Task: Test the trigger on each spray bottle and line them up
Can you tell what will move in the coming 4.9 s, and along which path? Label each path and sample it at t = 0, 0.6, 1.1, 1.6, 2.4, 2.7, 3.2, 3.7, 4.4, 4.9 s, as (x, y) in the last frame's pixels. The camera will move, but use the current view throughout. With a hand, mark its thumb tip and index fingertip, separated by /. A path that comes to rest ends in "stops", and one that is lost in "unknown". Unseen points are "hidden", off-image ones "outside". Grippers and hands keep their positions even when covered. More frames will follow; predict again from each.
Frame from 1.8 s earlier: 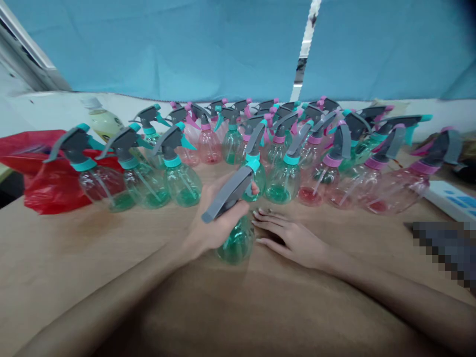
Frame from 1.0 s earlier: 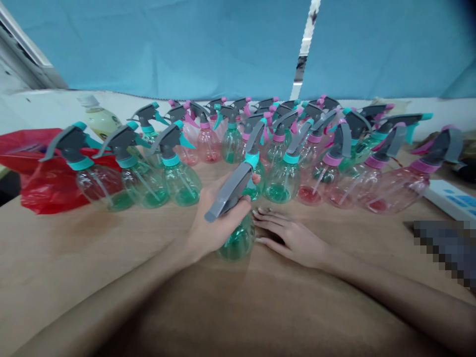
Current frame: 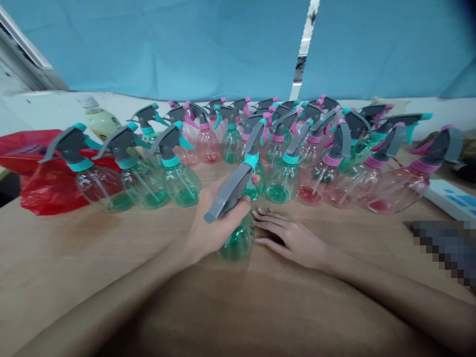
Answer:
green spray bottle with gray trigger head: (234, 222) (233, 223) (233, 225) (232, 226) (232, 219) (226, 213) (207, 202) (216, 180) (211, 169) (212, 165)
green spray bottle with gray trigger head: (254, 172) (254, 172) (254, 172) (254, 172) (254, 172) (254, 172) (254, 172) (254, 172) (254, 172) (246, 164)
left hand: (248, 197)/(257, 182) (244, 204)/(260, 183) (241, 207)/(264, 188) (240, 207)/(252, 202) (249, 193)/(251, 181) (248, 191)/(242, 170) (216, 193)/(204, 160) (174, 238)/(177, 221) (190, 230)/(196, 223) (255, 171)/(234, 160)
right hand: (261, 243)/(250, 224) (260, 243)/(250, 224) (261, 243)/(250, 224) (260, 242)/(250, 221) (261, 246)/(253, 221) (252, 250)/(247, 209) (191, 234)/(212, 196) (202, 195)/(222, 175) (200, 189)/(219, 155) (273, 221)/(276, 201)

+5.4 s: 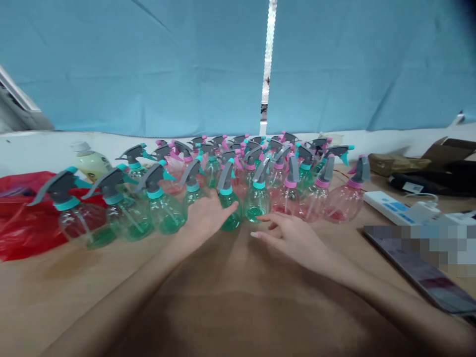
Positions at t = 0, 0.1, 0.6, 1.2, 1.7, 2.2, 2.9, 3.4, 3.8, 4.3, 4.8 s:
green spray bottle with gray trigger head: (227, 199) (227, 207) (236, 260) (223, 255) (221, 247) stops
left hand: (238, 202)/(215, 194) (239, 211)/(215, 202) (243, 260)/(223, 232) (232, 238)/(240, 218) (229, 230)/(242, 212) (228, 229)/(237, 222) (230, 226)/(238, 206) (231, 224)/(238, 207) (231, 224)/(239, 207) (232, 223)/(239, 208) (228, 228)/(236, 215)
right hand: (257, 233)/(258, 221) (251, 236)/(254, 217) (240, 320)/(231, 242) (224, 313)/(220, 241) (252, 278)/(243, 238) unknown

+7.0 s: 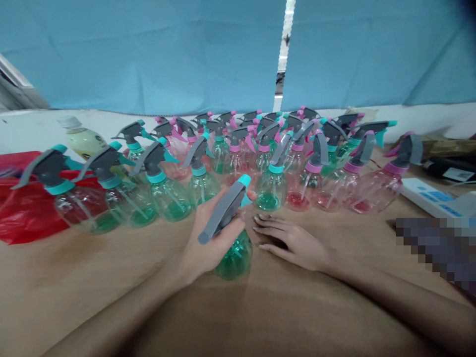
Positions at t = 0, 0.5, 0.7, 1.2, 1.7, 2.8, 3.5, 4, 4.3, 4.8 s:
left hand: (241, 215)/(254, 196) (242, 216)/(253, 196) (242, 216)/(253, 195) (242, 215)/(254, 196) (240, 217)/(253, 205) (240, 218)/(252, 202) (241, 218)/(248, 208) (243, 217)/(252, 203) (243, 217)/(252, 203) unknown

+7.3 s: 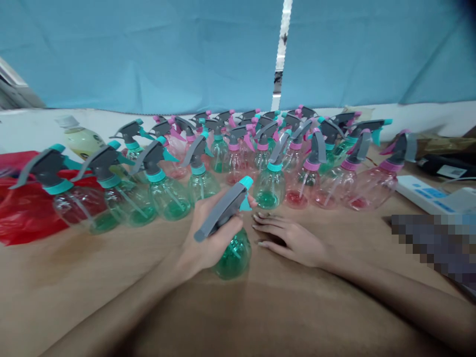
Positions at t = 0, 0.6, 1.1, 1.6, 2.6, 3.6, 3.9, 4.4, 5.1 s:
green spray bottle with gray trigger head: (228, 237) (229, 239) (233, 236) (243, 223) (239, 188) (236, 175) stops
green spray bottle with gray trigger head: (271, 178) (271, 178) (271, 178) (271, 178) (271, 178) (271, 178) (271, 176) (274, 183) (276, 250)
left hand: (240, 217)/(253, 206) (242, 215)/(256, 200) (248, 213)/(255, 194) (256, 196)/(251, 183) (228, 237)/(228, 222) (226, 242)/(232, 231) (225, 241)/(230, 231) (227, 238)/(231, 229) (295, 224)/(295, 197)
right hand: (263, 247)/(251, 227) (263, 247)/(253, 227) (262, 250)/(253, 228) (240, 269)/(239, 213) (232, 204)/(245, 167) (275, 190)/(277, 177) (268, 184)/(284, 165) (263, 190)/(279, 180) (256, 292)/(269, 232)

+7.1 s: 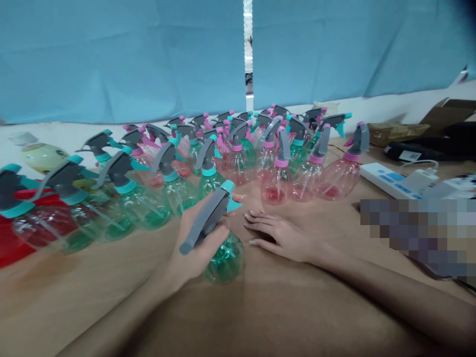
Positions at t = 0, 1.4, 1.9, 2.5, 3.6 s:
left hand: (227, 224)/(237, 205) (227, 224)/(239, 199) (225, 225)/(235, 217) (225, 223)/(235, 207) (228, 221)/(237, 204)

